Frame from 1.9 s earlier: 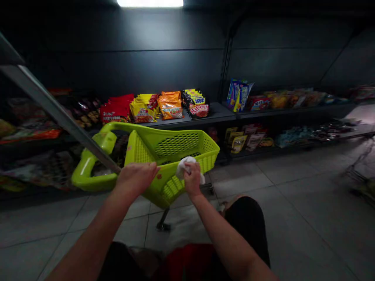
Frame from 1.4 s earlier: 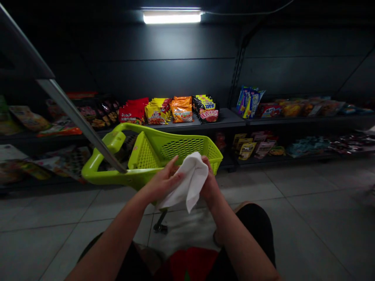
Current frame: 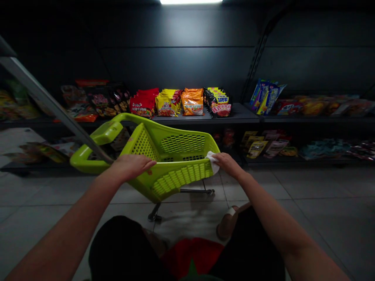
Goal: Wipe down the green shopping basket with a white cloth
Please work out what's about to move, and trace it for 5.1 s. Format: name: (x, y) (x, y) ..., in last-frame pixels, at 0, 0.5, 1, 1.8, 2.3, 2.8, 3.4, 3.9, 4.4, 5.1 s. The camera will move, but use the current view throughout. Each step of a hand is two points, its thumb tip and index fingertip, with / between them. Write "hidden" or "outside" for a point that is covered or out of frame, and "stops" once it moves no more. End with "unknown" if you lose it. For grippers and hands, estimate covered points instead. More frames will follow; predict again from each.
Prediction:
green shopping basket cart: (167, 158) (174, 152) (174, 154) (183, 154) (188, 152) (190, 152) (191, 154) (192, 154) (187, 155) (187, 155)
white cloth: (213, 162) (175, 173) (207, 165) (182, 180) (180, 177) (196, 174) (215, 170) (236, 169) (230, 174) (222, 179)
left hand: (155, 162)/(148, 167) (168, 159)/(160, 163) (173, 159)/(164, 164) (182, 159)/(173, 163) (188, 158)/(178, 162) (190, 159)/(180, 163) (191, 161)/(181, 165) (192, 163)/(181, 167) (185, 166)/(176, 169) (186, 166)/(176, 168)
right hand: (212, 163)/(211, 159) (173, 183)/(167, 182) (204, 163)/(207, 157) (182, 190)/(178, 188) (179, 188)/(177, 185) unknown

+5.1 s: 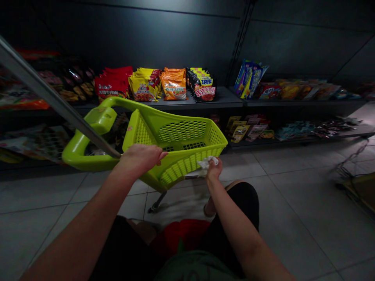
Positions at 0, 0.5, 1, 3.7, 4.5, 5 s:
white cloth: (207, 165) (190, 179) (170, 193) (211, 163) (194, 162) (180, 161)
right hand: (212, 160)/(214, 158) (194, 171)/(196, 170) (176, 179)/(179, 177) (213, 161)/(213, 159) unknown

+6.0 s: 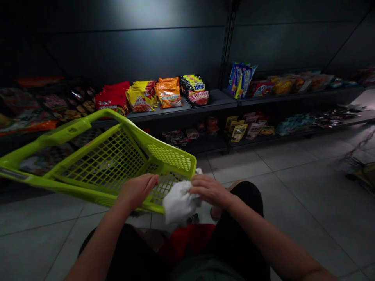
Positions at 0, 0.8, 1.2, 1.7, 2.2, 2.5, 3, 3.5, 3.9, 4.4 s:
green shopping basket cart: (129, 169) (120, 168) (121, 170) (130, 166) (141, 160) (143, 162) stops
white cloth: (180, 201) (182, 157) (179, 185) (187, 176) (191, 187) (199, 164) (201, 160) (200, 168) (199, 175) (202, 164)
left hand: (158, 177)/(157, 185) (153, 180)/(149, 185) (169, 165)/(171, 165) (186, 161)/(187, 166) (193, 165)/(194, 163) (196, 166)/(198, 162) stops
right hand: (196, 194)/(190, 192) (184, 168)/(184, 164) (181, 190)/(182, 188) (186, 186)/(188, 178) (193, 194)/(192, 185) (198, 175)/(197, 167) (201, 164)/(200, 162) unknown

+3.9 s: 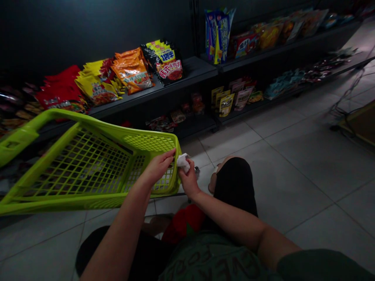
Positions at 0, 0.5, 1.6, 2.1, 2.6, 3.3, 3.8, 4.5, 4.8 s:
white cloth: (183, 163) (183, 151) (180, 147) (175, 188) (179, 186) (184, 157) (184, 168) (184, 152) (183, 178)
right hand: (179, 169)/(183, 162) (183, 151)/(184, 144) (179, 151)/(181, 141) (176, 185)/(174, 175) (178, 185)/(177, 176) (182, 156)/(183, 149) (183, 164)/(183, 158) (183, 152)/(184, 147) (182, 177)/(182, 171)

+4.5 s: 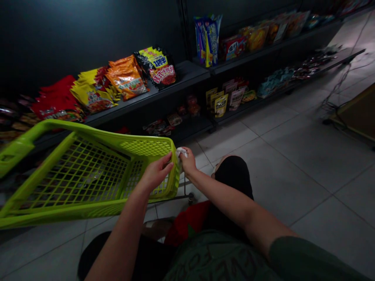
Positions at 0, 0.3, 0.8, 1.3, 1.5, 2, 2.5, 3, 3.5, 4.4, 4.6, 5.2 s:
green shopping basket cart: (110, 170) (110, 171) (109, 170) (106, 171) (104, 173) (103, 177) (115, 182) (133, 177) (137, 179) (136, 175) (137, 169) (143, 164)
white cloth: (181, 154) (182, 180) (183, 167) (176, 192) (176, 179) (180, 176) (172, 148) (185, 150) (184, 162) (160, 133) (157, 125) (179, 172)
left hand: (175, 164)/(173, 153) (173, 163)/(172, 152) (174, 164)/(173, 153) (173, 164)/(172, 153) (170, 162)/(173, 153) (175, 179)/(179, 167) (192, 190)/(192, 172) (193, 206)/(199, 178) (183, 229)/(193, 195) (151, 245)/(173, 216) (150, 232)/(169, 208) (154, 206)/(161, 204)
right hand: (180, 154)/(181, 149) (180, 179)/(180, 173) (182, 168)/(182, 165) (177, 184)/(174, 183) (174, 174)/(177, 168) (179, 173)/(177, 167) (174, 148)/(165, 145) (183, 148)/(178, 144) (185, 161)/(178, 155) (159, 132)/(153, 132) (158, 125)/(152, 122) (179, 170)/(168, 168)

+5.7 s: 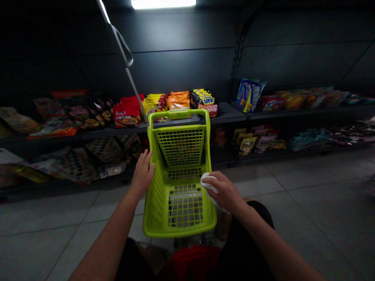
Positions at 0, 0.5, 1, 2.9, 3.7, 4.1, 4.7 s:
green shopping basket cart: (181, 177) (184, 179) (177, 177) (179, 179) (178, 185) stops
white cloth: (210, 188) (181, 136) (175, 131) (187, 117) (157, 149) (155, 155) (159, 199)
left hand: (154, 163)/(152, 151) (160, 159)/(157, 144) (151, 164)/(153, 146) (153, 170)/(162, 159) (150, 160)/(147, 153) stops
right hand: (208, 189)/(202, 182) (176, 132)/(174, 125) (177, 133)/(176, 130) (188, 119)/(184, 115) (154, 158)/(151, 149) (157, 155)/(154, 154) (154, 205)/(153, 201)

